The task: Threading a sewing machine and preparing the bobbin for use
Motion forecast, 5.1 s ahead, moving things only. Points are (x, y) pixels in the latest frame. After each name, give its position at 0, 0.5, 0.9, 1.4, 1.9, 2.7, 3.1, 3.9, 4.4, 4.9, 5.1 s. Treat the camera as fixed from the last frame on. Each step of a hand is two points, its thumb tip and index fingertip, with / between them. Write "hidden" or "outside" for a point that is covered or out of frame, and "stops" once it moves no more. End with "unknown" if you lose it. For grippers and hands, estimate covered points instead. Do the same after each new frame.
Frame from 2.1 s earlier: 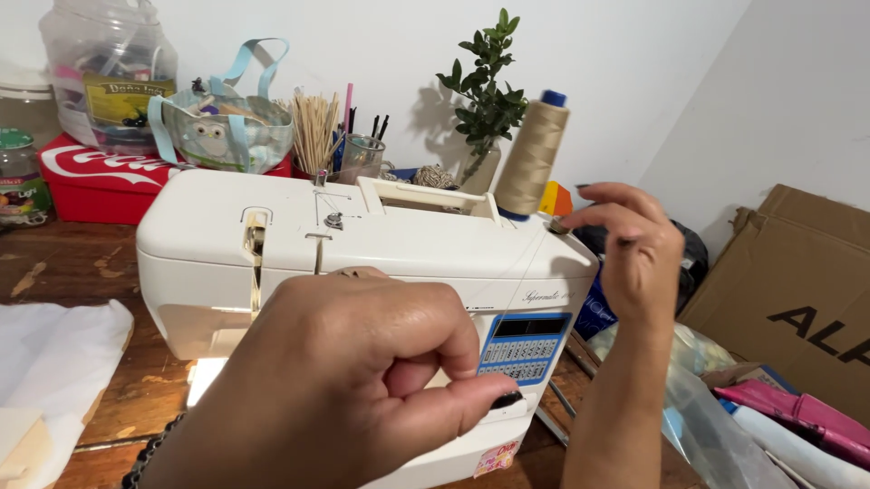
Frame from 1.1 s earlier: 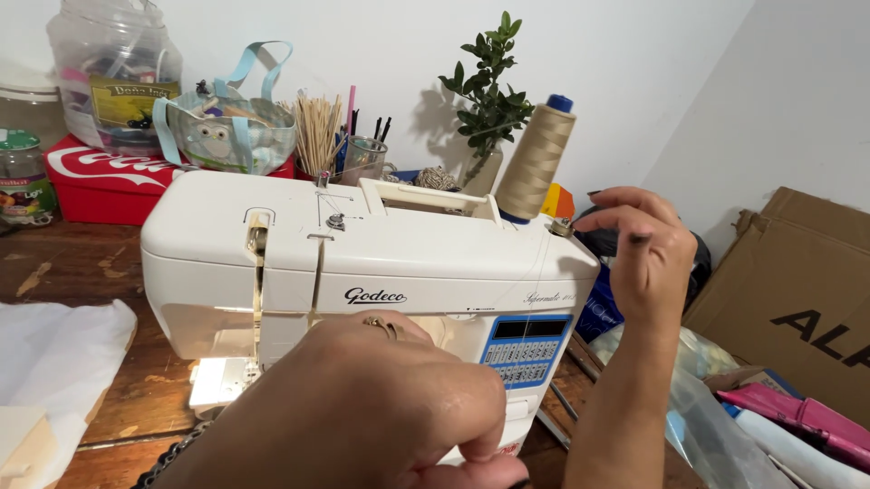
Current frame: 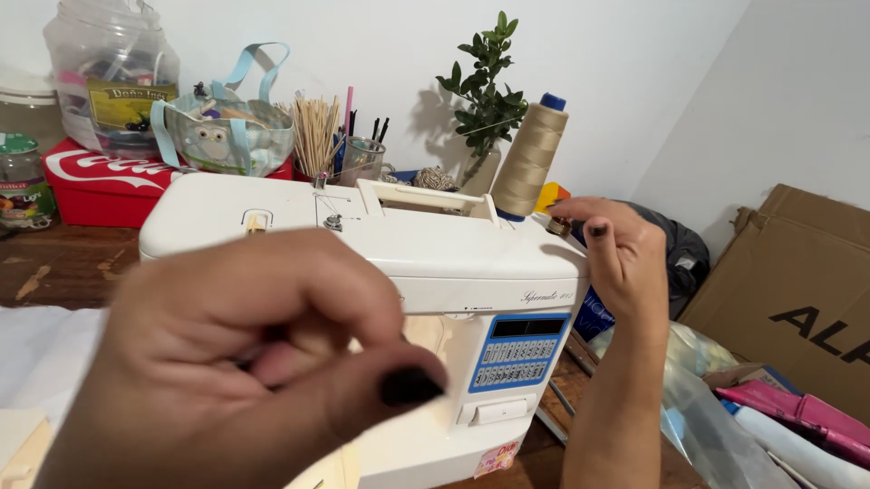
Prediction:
strand of beige thread: (497, 321) (464, 314) (437, 308) (468, 294) (482, 321) (502, 332) (506, 333) (494, 334) (497, 337) stops
right hand: (601, 215)/(557, 216) (597, 203)/(562, 202) (603, 211)/(575, 220) (593, 206)/(558, 215) (605, 210)/(574, 223) (624, 217)/(571, 224) (622, 219)/(566, 223) (616, 223)/(559, 220) (613, 219)/(562, 218) (628, 222)/(571, 224) (611, 222)/(557, 216)

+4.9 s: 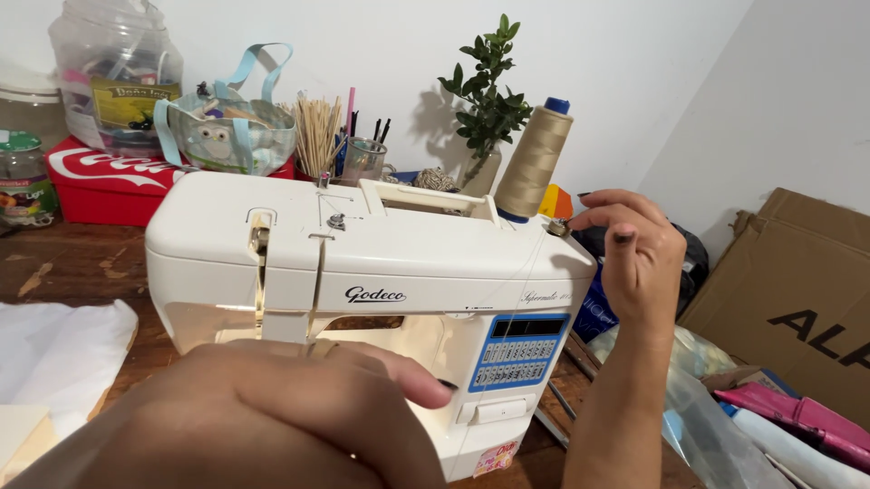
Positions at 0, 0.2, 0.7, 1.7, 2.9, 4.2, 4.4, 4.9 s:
left hand: (407, 481)/(435, 472) (411, 477)/(448, 460) (390, 478)/(449, 441) (363, 488)/(446, 413) (323, 466)/(408, 398) outside outside outside
right hand: (627, 224)/(571, 226) (610, 224)/(557, 218) (628, 225)/(570, 225) (615, 222)/(567, 220) (624, 221)/(567, 224) (612, 220)/(558, 216) (625, 224)/(562, 222) (610, 222)/(556, 216)

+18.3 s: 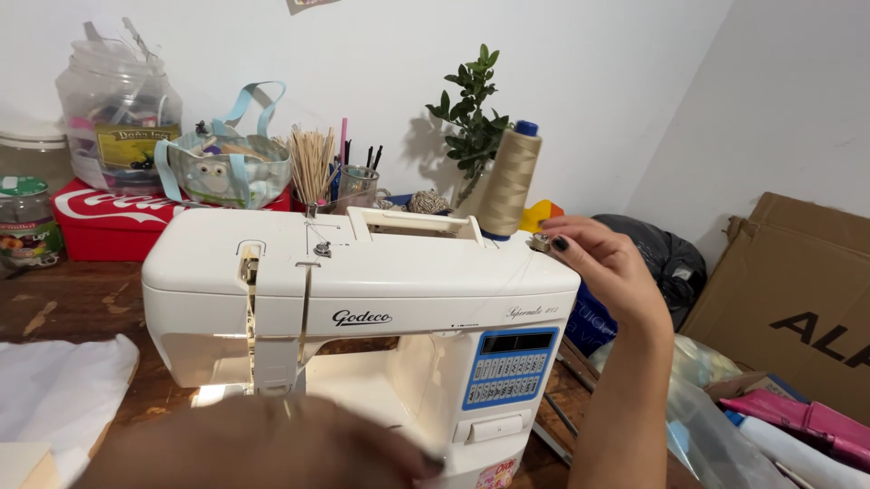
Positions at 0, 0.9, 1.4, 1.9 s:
small metal bobbin: (540, 243) (544, 242) (524, 252) (512, 247)
strand of beige thread: hidden (295, 184) (257, 268) (455, 238)
right hand: (561, 240)/(543, 235) (562, 241)/(533, 227) (523, 249)/(512, 231) (542, 191)/(530, 191)

